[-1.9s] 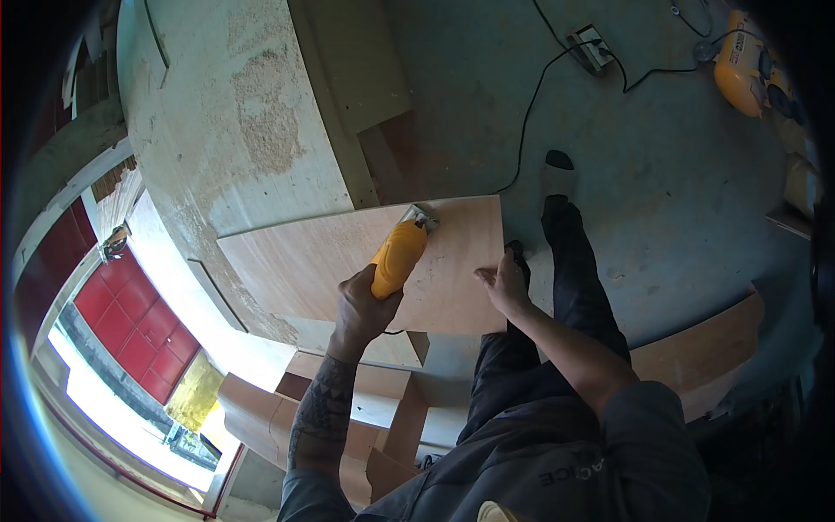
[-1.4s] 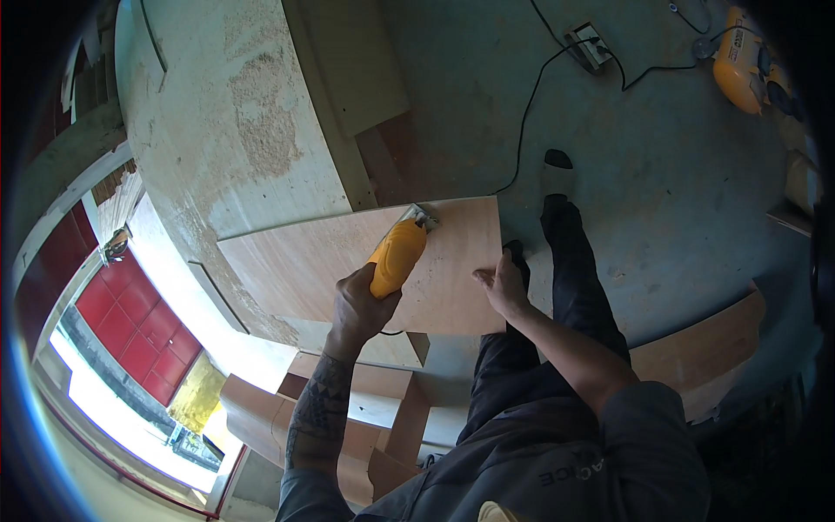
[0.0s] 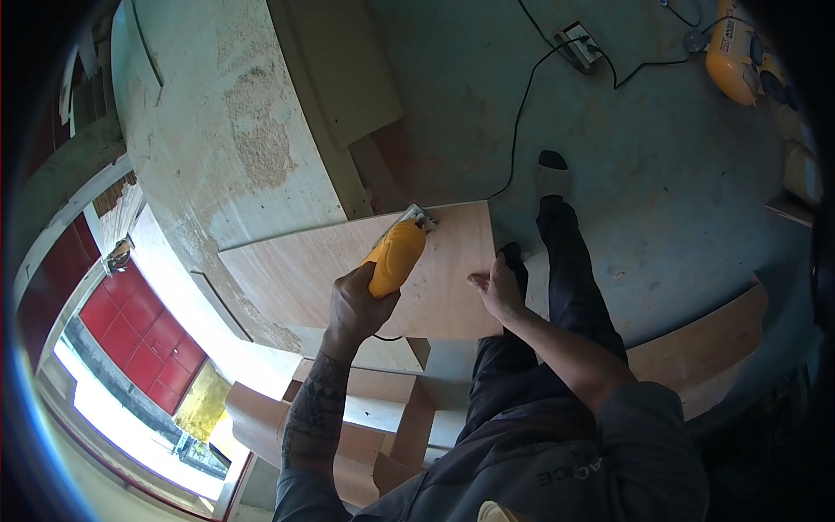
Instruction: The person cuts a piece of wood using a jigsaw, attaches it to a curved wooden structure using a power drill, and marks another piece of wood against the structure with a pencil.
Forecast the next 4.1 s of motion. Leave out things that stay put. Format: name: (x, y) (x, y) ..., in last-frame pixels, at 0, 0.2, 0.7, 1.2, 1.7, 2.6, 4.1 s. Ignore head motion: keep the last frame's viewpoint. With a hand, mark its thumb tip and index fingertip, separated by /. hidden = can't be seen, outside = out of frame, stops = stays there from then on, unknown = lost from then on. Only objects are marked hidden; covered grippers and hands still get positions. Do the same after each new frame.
yellow jigsaw: (397, 252) (398, 251) (399, 248) (403, 247) (407, 244) (371, 259) (378, 252)
wavy-edged plywood piece: (444, 275) (444, 275) (444, 275) (444, 275) (444, 276) (421, 284) (422, 284)
long plywood sheet: (300, 275) (300, 274) (299, 274) (299, 274) (299, 273) (279, 286) (275, 281)
left hand: (395, 285)/(383, 280) (396, 284)/(384, 279) (397, 283)/(385, 276) (397, 281)/(386, 273) (400, 278)/(389, 268) (368, 287)/(358, 278) (370, 283)/(363, 270)
right hand: (470, 278)/(487, 267) (471, 277)/(488, 264) (470, 278)/(487, 262) (470, 278)/(487, 262) (469, 280)/(486, 268) (447, 272)/(461, 268) (447, 270)/(461, 260)

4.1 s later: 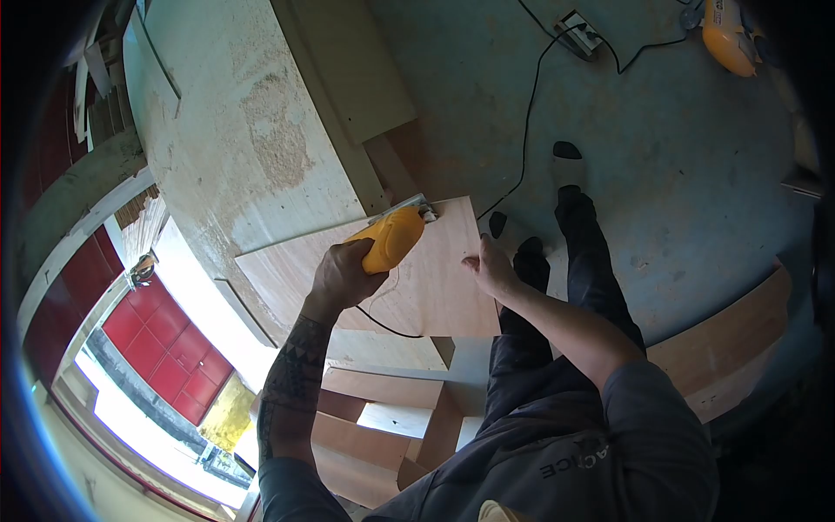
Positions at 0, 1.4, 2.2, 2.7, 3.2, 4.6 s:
long plywood sheet: (294, 274) (293, 275) (292, 274) (290, 273) (290, 272) (313, 276)
right hand: (465, 259)/(479, 248) (465, 260)/(479, 251) (460, 263)/(468, 231) (461, 264)/(473, 237) stops

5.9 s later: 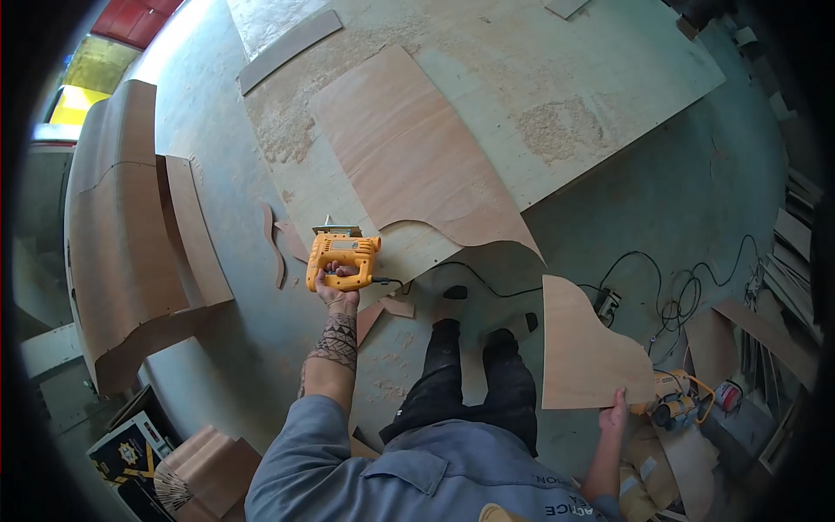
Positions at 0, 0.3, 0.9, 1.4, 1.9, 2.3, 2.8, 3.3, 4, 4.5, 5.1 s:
yellow jigsaw: (342, 257) (348, 267) (351, 278) stops
wavy-edged plywood piece: (584, 352) (617, 358) (550, 202) (328, 348) (249, 383) (249, 337) (187, 401) (182, 443) (203, 485) outside outside
left hand: (318, 268)/(327, 266) (331, 283)/(344, 280) outside/(260, 471) unknown
right hand: (623, 386)/(622, 381) (646, 397)/(642, 393) (626, 246)/(613, 240) (365, 345)/(372, 320) (231, 376)/(235, 359) (229, 327)/(242, 315) (177, 392)/(177, 384) (159, 428)/(163, 422) (174, 476)/(180, 471) outside (242, 511)/(244, 501)

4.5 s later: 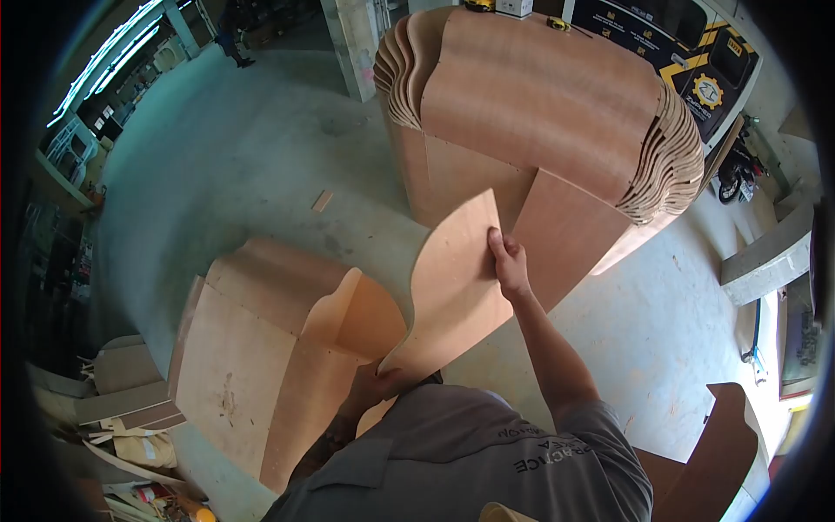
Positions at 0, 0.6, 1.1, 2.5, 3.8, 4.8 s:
wavy-edged plywood piece: (450, 290) (334, 85) (420, 42) (441, 37) (452, 49) (452, 45)
left hand: (400, 376)/(395, 361) (317, 148)/(319, 155) (411, 77)/(404, 87) (393, 4)/(399, 2) (459, 5)/(465, 3) (458, 4)/(465, 1)
right hand: (491, 232)/(485, 252) (476, 288)/(479, 311) (440, 103)/(442, 108) (425, 60)/(431, 56) (425, 122)/(432, 128) (422, 119)/(429, 121)

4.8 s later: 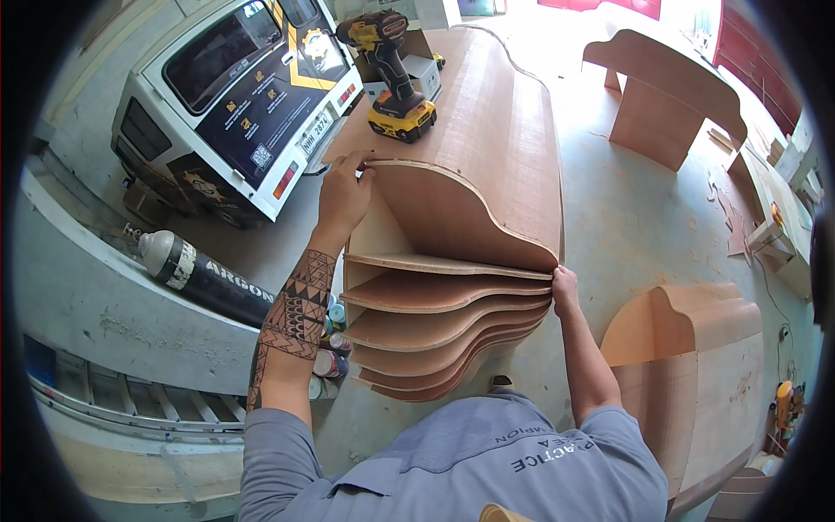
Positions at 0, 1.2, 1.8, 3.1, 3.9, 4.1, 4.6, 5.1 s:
wavy-edged plywood piece: (437, 222) (442, 236) (448, 236) (445, 239) (431, 234) (427, 243) (428, 238) (436, 241)
left hand: (371, 171)/(369, 156) (362, 214)/(361, 195) (362, 211)/(363, 199) (372, 218)/(376, 204) (369, 218)/(376, 206) (374, 212)/(372, 187) (381, 71)/(380, 71) (387, 73)/(376, 67)
right hand: (556, 269)/(546, 267) (558, 267)/(547, 262) (555, 269)/(550, 263) (562, 274)/(555, 265) (484, 255)/(486, 244) stops

